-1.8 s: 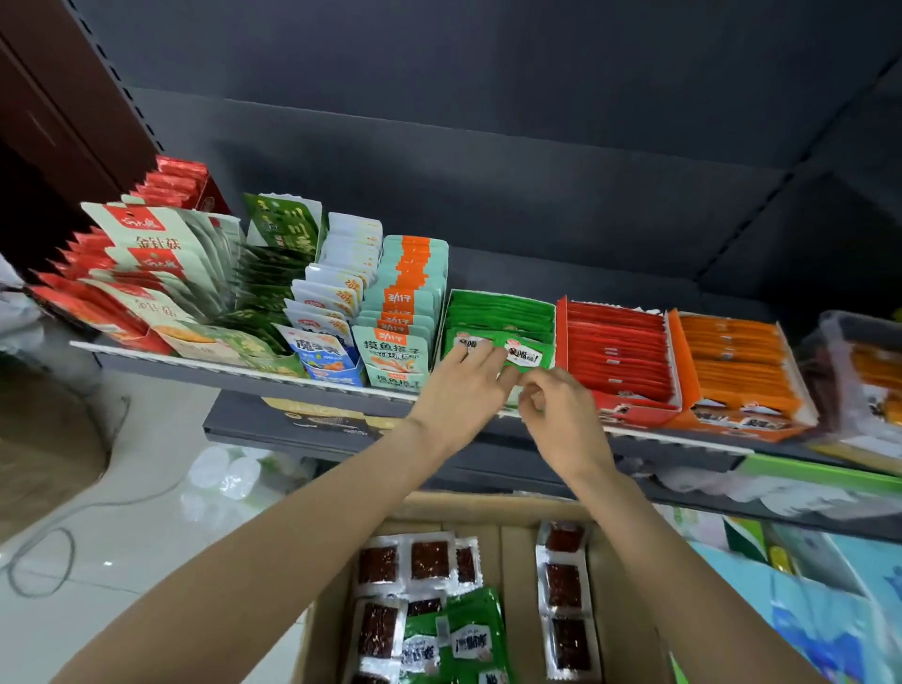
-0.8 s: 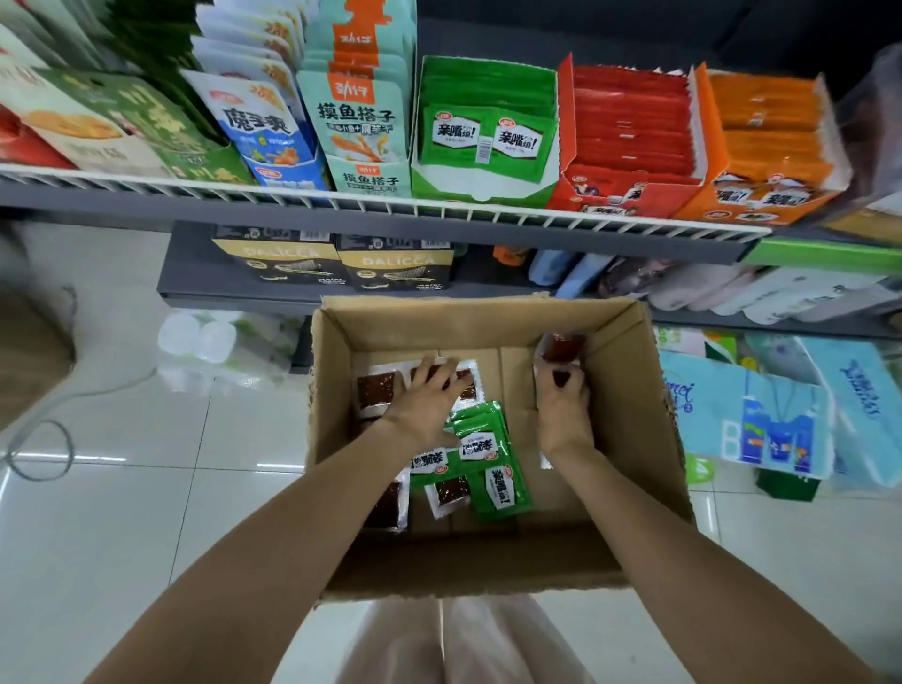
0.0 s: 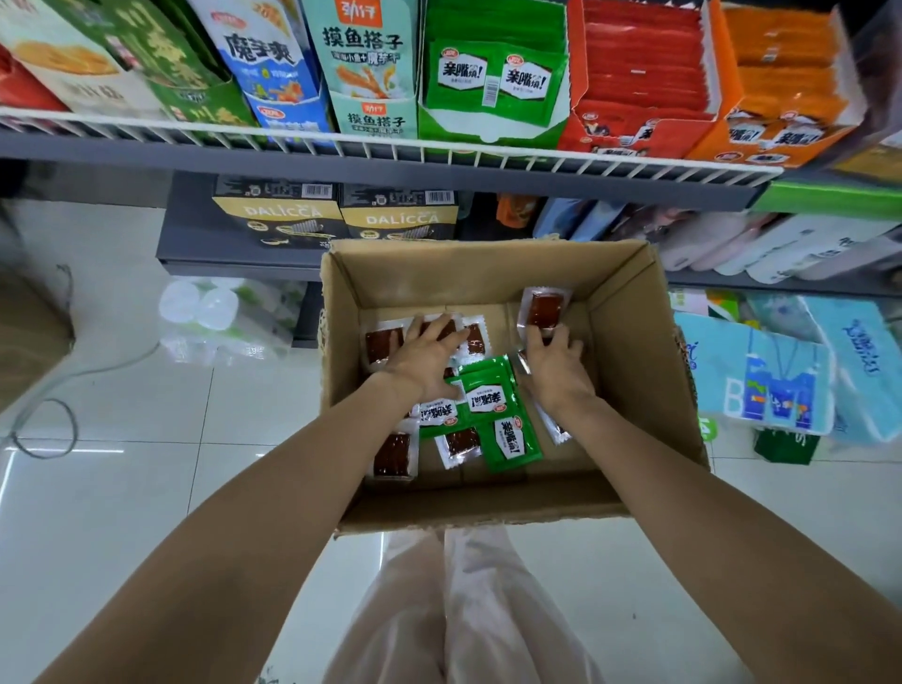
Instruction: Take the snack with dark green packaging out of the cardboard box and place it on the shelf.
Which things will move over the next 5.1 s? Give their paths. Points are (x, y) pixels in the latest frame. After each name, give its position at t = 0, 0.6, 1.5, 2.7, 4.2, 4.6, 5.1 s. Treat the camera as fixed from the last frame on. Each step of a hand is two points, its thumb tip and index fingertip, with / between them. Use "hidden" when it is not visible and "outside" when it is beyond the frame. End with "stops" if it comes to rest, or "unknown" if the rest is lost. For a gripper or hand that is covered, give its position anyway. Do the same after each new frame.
green snack packets with clear backs: (543, 331) (507, 345) (534, 20) (529, 45) (496, 71) hidden hidden
green snack packets with white labels: (481, 409) (481, 409) (481, 409) (481, 409) (499, 215) (504, 123) (517, 70)
left hand: (462, 393)/(466, 325) (505, 335)/(490, 328) (485, 58)/outside (463, 133)/(485, 93) (495, 181)/(476, 177) (503, 118)/(464, 114) (477, 8)/outside
right hand: (541, 374)/(532, 331) (527, 318)/(523, 279) (548, 58)/outside (543, 94)/(526, 61) (554, 137)/(519, 146) (499, 159)/(544, 82) (575, 22)/outside

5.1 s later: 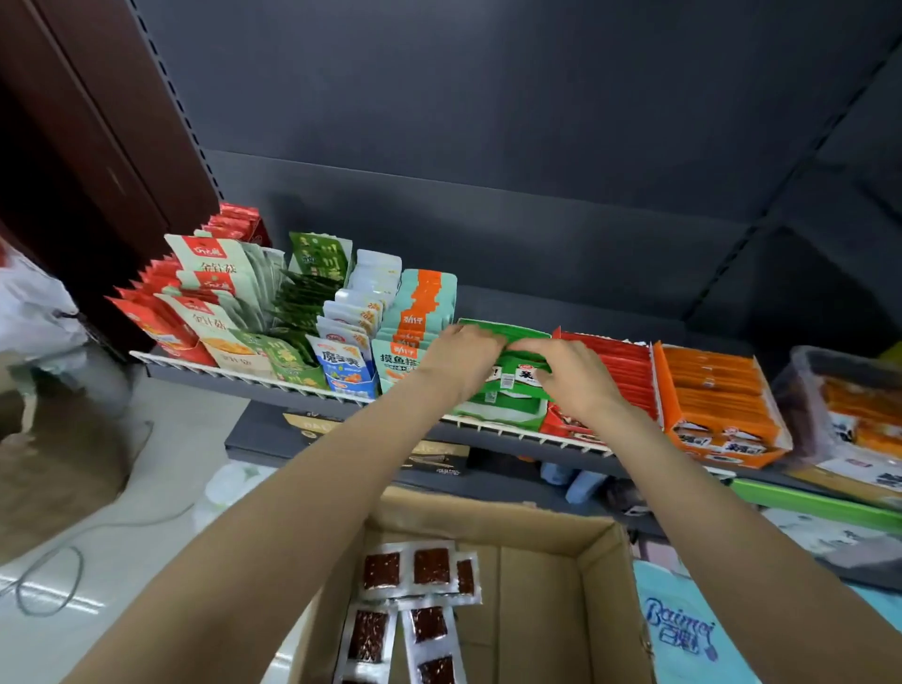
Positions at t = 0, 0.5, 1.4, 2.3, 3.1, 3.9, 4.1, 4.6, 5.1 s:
green snack packets with white labels: (510, 378) (502, 384) (495, 396) (495, 396) hidden hidden hidden hidden hidden
green snack packets with clear backs: (419, 570) (419, 570) (442, 570) (455, 542) (489, 422) (507, 366) (497, 381) (498, 392) (503, 399)
left hand: (479, 354)/(502, 328) (469, 350)/(481, 346) (449, 523)/(452, 508) (420, 528)/(427, 519) (468, 423)/(472, 403) (455, 364)/(461, 349) (470, 372)/(475, 339) (470, 358)/(481, 355) (454, 401)/(475, 383)
right hand: (541, 369)/(506, 340) (523, 379)/(513, 352) (470, 534)/(465, 526) (476, 524)/(485, 540) (519, 420)/(535, 398) (517, 357)/(522, 333) (490, 377)/(485, 352) (528, 378)/(509, 356) (518, 395)/(505, 372)

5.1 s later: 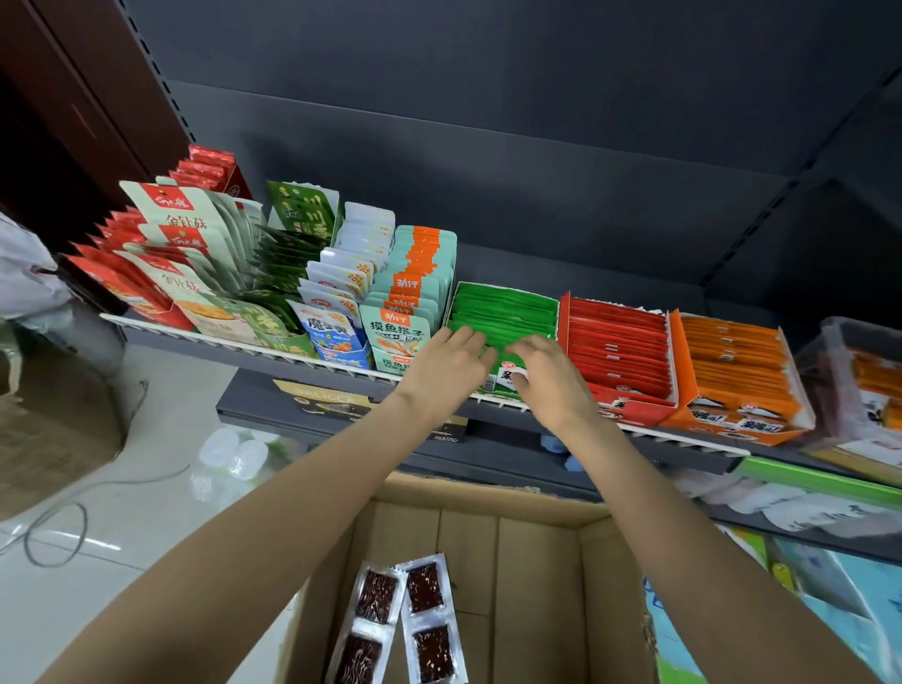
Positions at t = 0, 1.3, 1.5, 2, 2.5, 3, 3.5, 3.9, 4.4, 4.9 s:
green twin snack packet: (430, 622) (466, 602) (478, 596) (488, 541) (514, 451) (489, 369) (491, 374) (496, 375) (501, 373) (486, 370)
green twin snack packet: (366, 626) (379, 646) (412, 596) (448, 529) (504, 443) (489, 369) (489, 374) (493, 377) (498, 376) (486, 376)
left hand: (450, 376)/(473, 356) (383, 602)/(385, 578) (416, 589)/(402, 560) (435, 507)/(456, 494) (487, 433)/(467, 424) (469, 350)/(480, 316) (457, 339)/(473, 338) (458, 361)/(479, 328) (454, 378)/(478, 355) (428, 396)/(450, 381)
right hand: (520, 370)/(507, 343) (461, 597)/(459, 564) (476, 592)/(467, 562) (451, 528)/(459, 499) (483, 460)/(500, 418) (500, 364)/(490, 341) (500, 372)/(502, 348) (514, 387)/(511, 334) (515, 380)/(514, 332) (511, 385)/(501, 348)

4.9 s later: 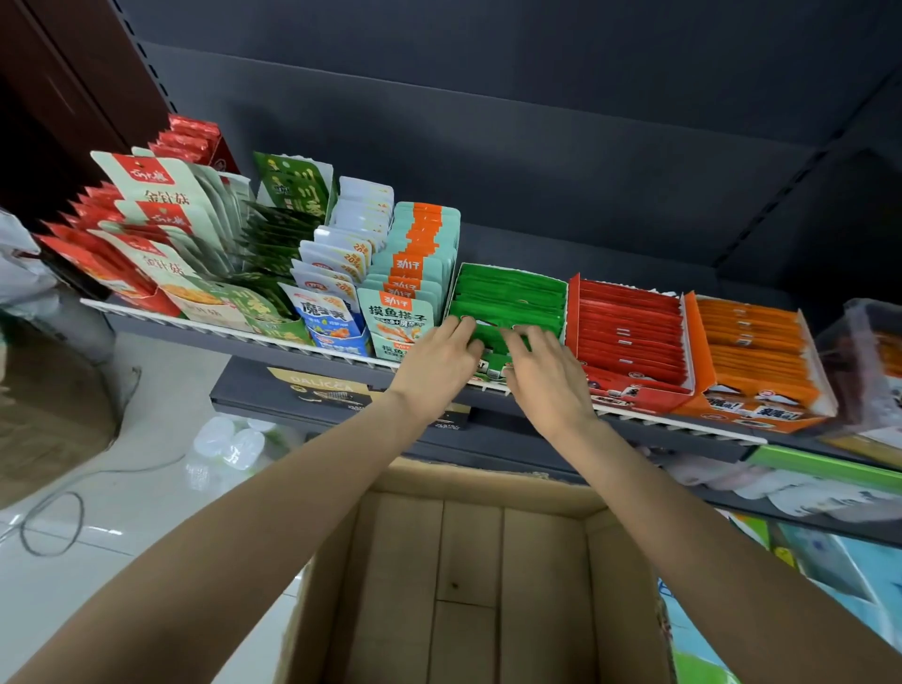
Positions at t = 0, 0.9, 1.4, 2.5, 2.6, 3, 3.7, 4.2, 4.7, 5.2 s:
teal and orange snack pouches: (410, 275) (410, 275) (410, 275) (410, 275) (410, 275) (410, 275) (410, 275) (410, 275) (430, 284) (439, 259)
left hand: (432, 383)/(455, 367) (492, 379)/(481, 363) (485, 374)/(489, 360) (487, 364)/(491, 347) (467, 366)/(484, 345) (477, 318)/(493, 259) (469, 326)/(495, 258) (454, 307)/(474, 278) (396, 320)/(405, 221) (395, 316)/(430, 237)
right hand: (519, 371)/(508, 332) (532, 359)/(522, 318) (509, 363)/(515, 273) (514, 357)/(519, 272) (516, 361)/(523, 273) (535, 345)/(532, 279) (535, 343)/(529, 271) (495, 313)/(497, 239) (445, 239)/(438, 225) (463, 244)/(445, 234)

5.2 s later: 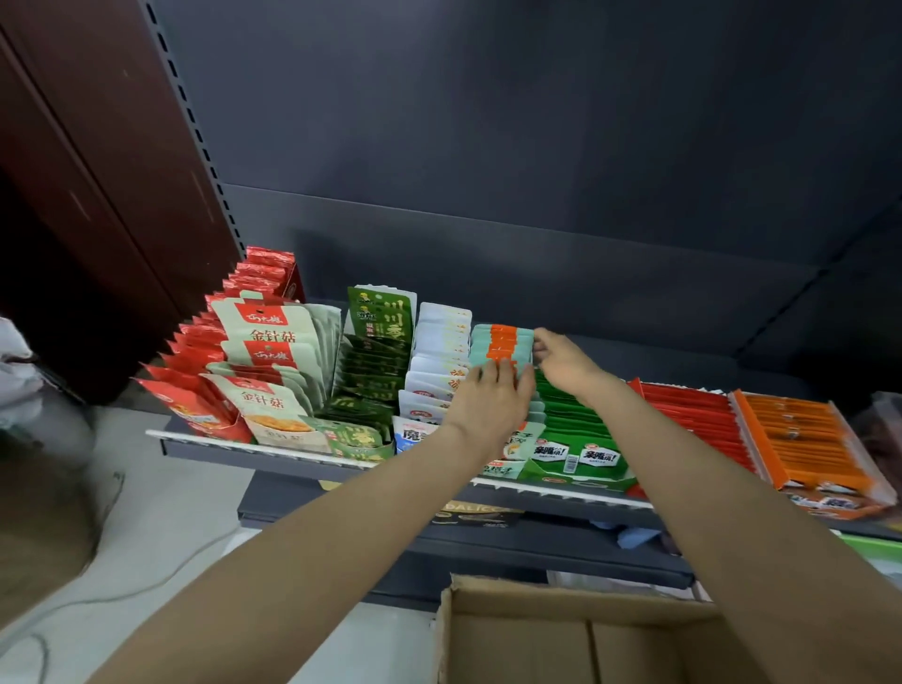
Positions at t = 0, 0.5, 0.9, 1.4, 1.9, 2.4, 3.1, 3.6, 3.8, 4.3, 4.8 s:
teal and orange snack pouches: (503, 367) (521, 373) (516, 391) (522, 372) (519, 362) (520, 393) (486, 379) (488, 378) (490, 380) (494, 388) (491, 388)
left hand: (488, 433)/(518, 358) (487, 410)/(511, 347) (480, 411)/(501, 349) (475, 408)/(486, 391) (495, 422)/(497, 338) (511, 420)/(503, 352) (488, 342)/(509, 323) (497, 369)/(500, 359) (497, 362)/(497, 357) (500, 354)/(498, 357) (499, 351)/(499, 347)
right hand: (540, 359)/(518, 348) (532, 361)/(511, 342) (508, 363)/(507, 353) (516, 342)/(511, 337) (533, 347)/(515, 302) (523, 357)/(509, 333) (516, 383)/(514, 371) (526, 372)/(522, 371) (525, 370)/(522, 367) (492, 449)/(528, 389) (496, 436)/(532, 440)

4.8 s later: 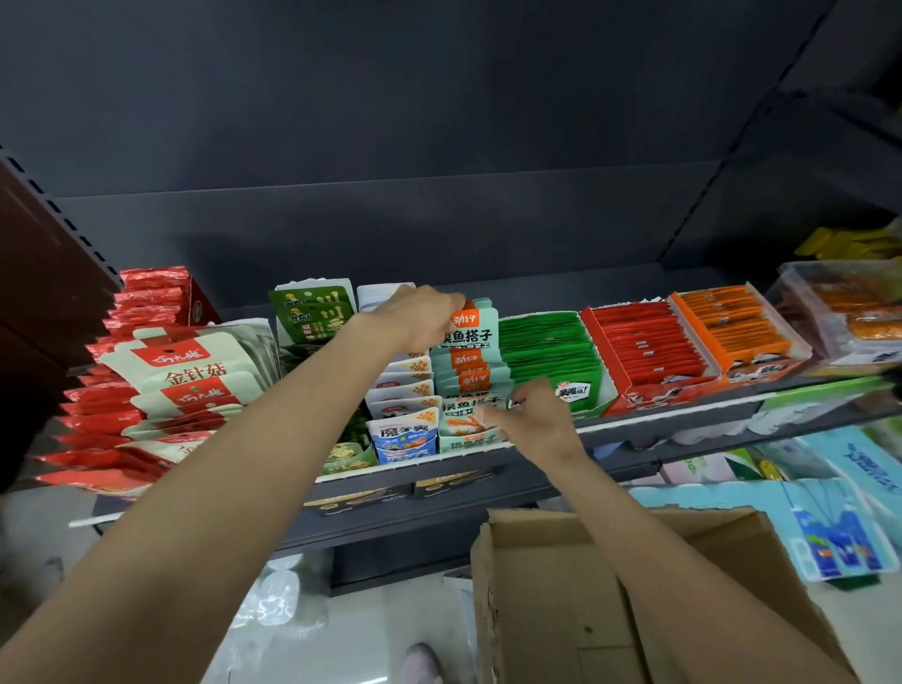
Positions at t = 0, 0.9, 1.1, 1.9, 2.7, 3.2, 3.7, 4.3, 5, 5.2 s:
left hand: (455, 320)/(454, 316) (454, 329)/(455, 330) (460, 338)/(461, 329) (460, 342)/(464, 329) (470, 316)/(477, 305) (470, 316)/(466, 317) (472, 307)/(458, 325) (462, 307)/(463, 303) (473, 302)/(468, 301) (464, 313)/(461, 312)
right hand: (477, 408)/(511, 400) (491, 366)/(481, 378) (459, 424)/(487, 358) (460, 410)/(498, 352) (461, 421)/(489, 343) (466, 421)/(489, 340) (466, 422)/(490, 341) (467, 422)/(491, 341) (467, 424)/(494, 339) (474, 429)/(483, 356)

